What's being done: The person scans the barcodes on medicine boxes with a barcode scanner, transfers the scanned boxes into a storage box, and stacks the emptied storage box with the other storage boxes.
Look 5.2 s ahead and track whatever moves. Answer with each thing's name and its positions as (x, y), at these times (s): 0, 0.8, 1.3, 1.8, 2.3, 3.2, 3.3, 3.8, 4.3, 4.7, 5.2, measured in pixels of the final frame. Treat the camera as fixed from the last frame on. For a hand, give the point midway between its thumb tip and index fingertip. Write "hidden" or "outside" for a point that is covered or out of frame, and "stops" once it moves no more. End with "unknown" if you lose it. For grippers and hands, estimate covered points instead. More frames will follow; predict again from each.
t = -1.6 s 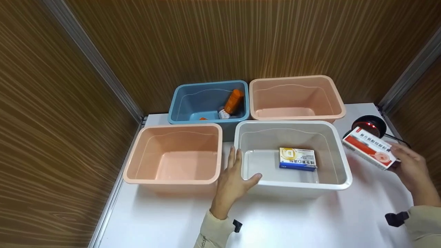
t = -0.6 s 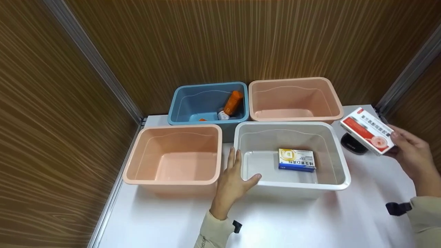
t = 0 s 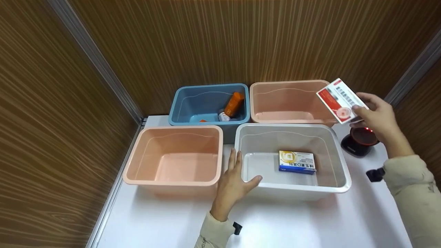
red and white medicine box: (341, 101) (327, 87) (321, 90) (304, 116) stops
yellow, white and blue medicine box: (297, 162) (297, 162) (297, 162) (297, 162) (297, 162) (285, 177) (283, 178) (282, 180) (274, 171) (275, 167) (279, 158)
right hand: (356, 100) (337, 83) (329, 83) (321, 84) (291, 134) (281, 162) (279, 162) (287, 177) (280, 160) (277, 151) (280, 140)

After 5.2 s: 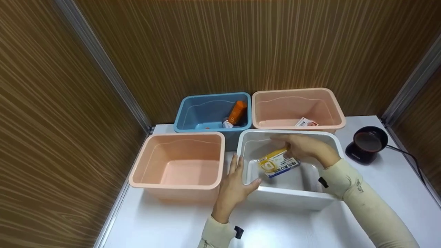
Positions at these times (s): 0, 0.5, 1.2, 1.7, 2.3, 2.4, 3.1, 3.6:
yellow, white and blue medicine box: (279, 163) (296, 146) (363, 162) (372, 159) (366, 162) (364, 166) (370, 129) (317, 100)
right hand: (280, 146) (309, 130) (389, 156) (395, 160) (383, 162) (378, 165) (392, 128) (331, 96)

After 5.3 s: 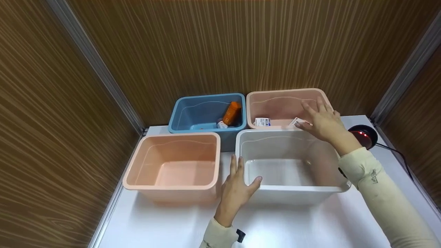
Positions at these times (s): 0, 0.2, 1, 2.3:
left hand: (254, 164) (254, 164) (254, 157) (244, 156)
right hand: (301, 112) (307, 115) (330, 147) (338, 160)

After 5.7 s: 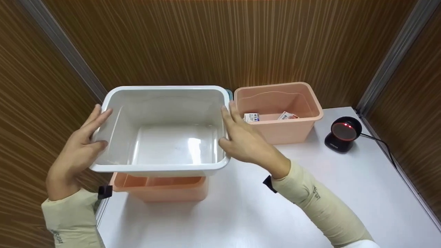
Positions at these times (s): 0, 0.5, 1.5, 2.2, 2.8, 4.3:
white plastic storage box: (163, 133) (155, 135) (152, 143) (165, 151) (172, 155) (174, 159)
left hand: (114, 127) (107, 130) (105, 136) (121, 145) (131, 150) (129, 152)
right hand: (227, 120) (214, 121) (203, 132) (211, 140) (215, 147) (215, 149)

